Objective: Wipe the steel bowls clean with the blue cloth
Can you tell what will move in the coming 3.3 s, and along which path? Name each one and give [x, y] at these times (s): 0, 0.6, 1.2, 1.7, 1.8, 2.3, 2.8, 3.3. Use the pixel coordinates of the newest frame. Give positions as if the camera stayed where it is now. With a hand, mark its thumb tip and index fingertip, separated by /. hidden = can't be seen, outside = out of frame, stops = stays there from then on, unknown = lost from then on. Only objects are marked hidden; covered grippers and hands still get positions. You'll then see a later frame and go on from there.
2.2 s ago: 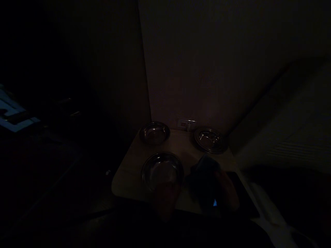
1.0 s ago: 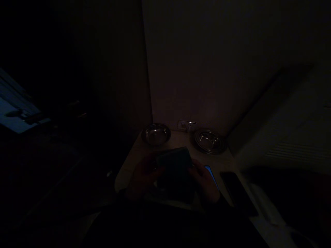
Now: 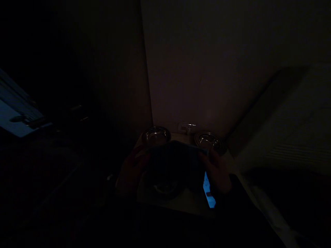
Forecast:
blue cloth: [173, 163] [163, 161] [163, 168] [168, 172] [169, 169] [169, 168] [173, 175] [175, 182]
left hand: [151, 152]/[146, 146] [166, 160]/[155, 146] [153, 154]/[153, 146] unknown
right hand: [198, 152]/[196, 151] [177, 159]/[167, 151] [183, 161]/[182, 146] [178, 162]/[177, 156] [178, 161]/[178, 154] [181, 170]/[176, 160] [183, 167]/[181, 160] [182, 175]/[184, 167]

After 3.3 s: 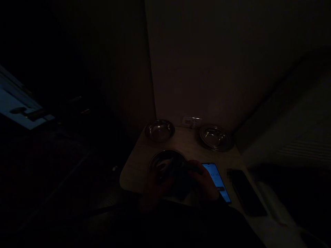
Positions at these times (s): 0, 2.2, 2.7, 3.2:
blue cloth: [179, 177] [166, 177] [174, 184] [173, 185]
steel bowl: [169, 170] hidden [176, 170] [178, 171]
right hand: [188, 170]/[189, 162] [170, 206]/[163, 184] [180, 203]/[173, 184] [178, 214]/[171, 189]

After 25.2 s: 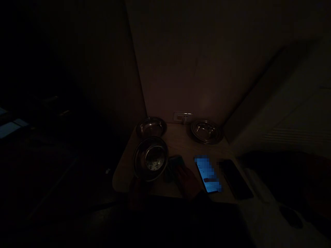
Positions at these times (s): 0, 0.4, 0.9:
blue cloth: [175, 169] [179, 169] [184, 180]
right hand: [179, 180]/[173, 171] [188, 171]/[190, 158] [192, 175]/[190, 173]

